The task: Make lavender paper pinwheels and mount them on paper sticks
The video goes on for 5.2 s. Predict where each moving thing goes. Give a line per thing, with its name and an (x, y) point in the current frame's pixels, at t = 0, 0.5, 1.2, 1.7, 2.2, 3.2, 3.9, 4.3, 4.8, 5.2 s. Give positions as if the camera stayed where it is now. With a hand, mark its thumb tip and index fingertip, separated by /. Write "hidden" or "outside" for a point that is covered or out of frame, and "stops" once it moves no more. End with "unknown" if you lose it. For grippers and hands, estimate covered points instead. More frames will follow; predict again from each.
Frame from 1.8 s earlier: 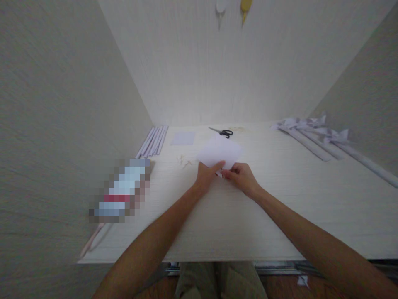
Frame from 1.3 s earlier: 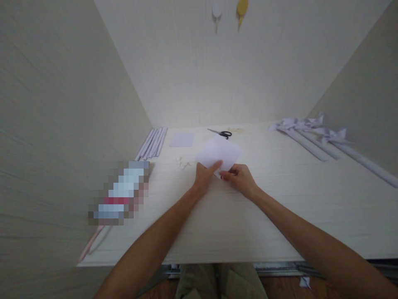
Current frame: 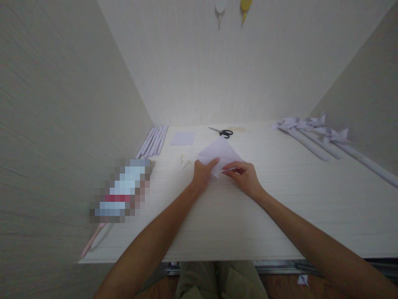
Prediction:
lavender paper square folded into a pinwheel: (221, 157) (223, 157) (226, 158) (226, 163) (226, 168) (230, 177) (225, 167) stops
left hand: (219, 159)/(216, 155) (221, 159)/(221, 158) (223, 160)/(223, 159) (221, 161)/(224, 162) (228, 169)/(225, 168) (228, 173)/(228, 176) (224, 166)/(222, 167) (221, 163)/(219, 163) (224, 165)/(222, 166) (224, 166)/(222, 168)
right hand: (223, 171)/(222, 170) (228, 162)/(230, 165) (229, 161)/(231, 165) (231, 163)/(234, 165) (231, 168)/(235, 169) (234, 176)/(231, 149) (240, 158)/(239, 147) (233, 167)/(232, 164) (229, 163)/(233, 167) (228, 163)/(232, 168)

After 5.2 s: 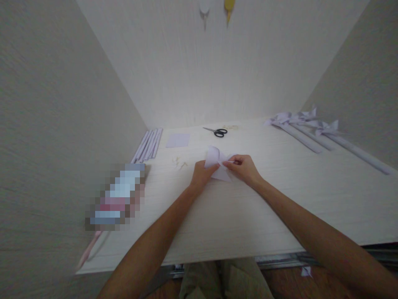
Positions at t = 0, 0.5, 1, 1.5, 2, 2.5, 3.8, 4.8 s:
lavender paper square folded into a pinwheel: (220, 164) (220, 164) (220, 165) (220, 164) (221, 163) (227, 178) (216, 163) (220, 166)
left hand: (219, 165)/(217, 168) (219, 165)/(218, 168) (220, 165)/(218, 168) (220, 165)/(218, 167) (221, 164)/(219, 165) (226, 175)/(225, 177) (215, 162)/(215, 161) (218, 166)/(220, 166)
right hand: (223, 162)/(228, 167) (222, 164)/(227, 167) (223, 164)/(227, 167) (223, 164)/(227, 158) (225, 162)/(238, 142) (230, 178)/(226, 151) (232, 160)/(232, 158) (222, 164)/(225, 167)

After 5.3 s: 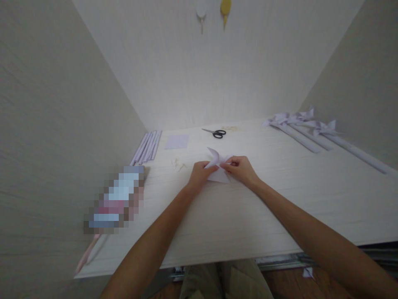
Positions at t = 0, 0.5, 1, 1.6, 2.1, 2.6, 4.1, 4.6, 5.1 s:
lavender paper square folded into a pinwheel: (219, 166) (219, 166) (219, 166) (219, 165) (220, 165) (224, 181) (219, 165) stops
left hand: (218, 167)/(219, 168) (218, 168)/(219, 168) (218, 167)/(219, 169) (218, 166)/(218, 168) (220, 167)/(220, 169) (223, 176)/(225, 180) (215, 165)/(217, 165) (217, 166)/(219, 167) (218, 167)/(219, 169)
right hand: (220, 165)/(225, 169) (220, 164)/(225, 169) (220, 165)/(224, 169) (221, 164)/(231, 151) (223, 164)/(233, 147) (228, 182)/(221, 160) (224, 166)/(225, 168) (221, 165)/(226, 169) (220, 165)/(225, 170)

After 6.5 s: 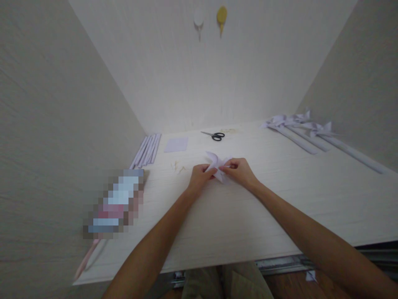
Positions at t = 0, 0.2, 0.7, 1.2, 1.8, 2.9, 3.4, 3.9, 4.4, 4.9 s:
lavender paper square folded into a pinwheel: (218, 167) (219, 167) (219, 166) (223, 173) (221, 163) (220, 164) (219, 164) (230, 181) (224, 212) (218, 218)
left hand: (217, 169)/(218, 172) (217, 170)/(218, 171) (218, 170)/(219, 170) (220, 176)/(221, 179) (217, 166)/(209, 155) (219, 166)/(205, 157) (217, 166)/(206, 157) (224, 185)/(225, 170) (216, 212)/(226, 193) (209, 220)/(224, 200)
right hand: (219, 167)/(224, 171) (219, 168)/(224, 171) (220, 168)/(224, 156) (224, 175)/(221, 159) (224, 164)/(229, 150) (221, 165)/(228, 151) (223, 164)/(229, 150) (235, 155)/(234, 155) (208, 164)/(210, 162) (183, 165)/(179, 164)

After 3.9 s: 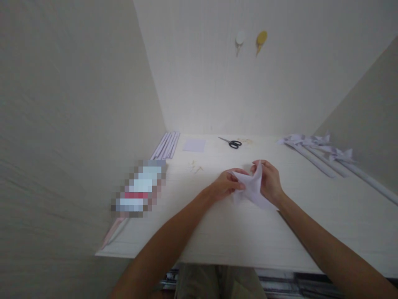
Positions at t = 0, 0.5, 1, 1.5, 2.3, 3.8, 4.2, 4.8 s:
lavender paper square folded into a pinwheel: (252, 186) (246, 214) (241, 217) (246, 219) (246, 219) (227, 169) (219, 160) (225, 160)
short wooden toothpick piece: (201, 169) (201, 169) (201, 169) (201, 169) (199, 164) (237, 166) (242, 166) (244, 167)
left hand: (247, 189)/(247, 175) (240, 212)/(248, 197) (234, 217)/(246, 203) (237, 216)/(247, 203) (238, 218)/(247, 204) (226, 171)/(226, 165) (218, 161)/(217, 157) (225, 162)/(220, 161)
right hand: (256, 163)/(255, 164) (228, 168)/(230, 167) (201, 164)/(197, 163) (201, 165)/(198, 165) (201, 164)/(199, 166) (241, 167)/(246, 164) (245, 168)/(251, 166) (244, 167)/(245, 164)

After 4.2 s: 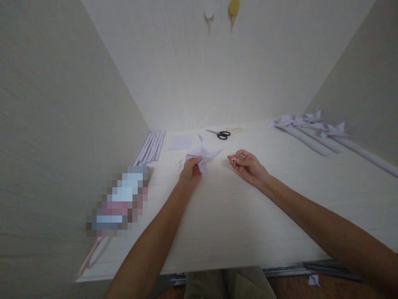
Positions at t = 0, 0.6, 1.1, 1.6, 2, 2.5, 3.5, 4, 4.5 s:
lavender paper square folded into a pinwheel: (204, 155) (210, 155) (213, 158) (216, 159) stops
short wooden toothpick piece: (229, 159) (232, 158) (234, 153) (223, 157) (221, 159) (221, 160) (223, 160) (221, 161) (220, 162)
left hand: (203, 157)/(201, 152) (211, 157)/(206, 157) (213, 159)/(205, 155) (216, 161)/(209, 157) (218, 162)/(210, 158) (218, 163)/(211, 158) (218, 163)/(210, 154) stops
right hand: (232, 160)/(239, 157) (232, 159)/(232, 156) (236, 153)/(239, 155) (228, 160)/(226, 161) (225, 162)/(227, 167) (223, 161)/(226, 166) (226, 161)/(227, 165) (224, 163)/(227, 168) (222, 164)/(226, 170)

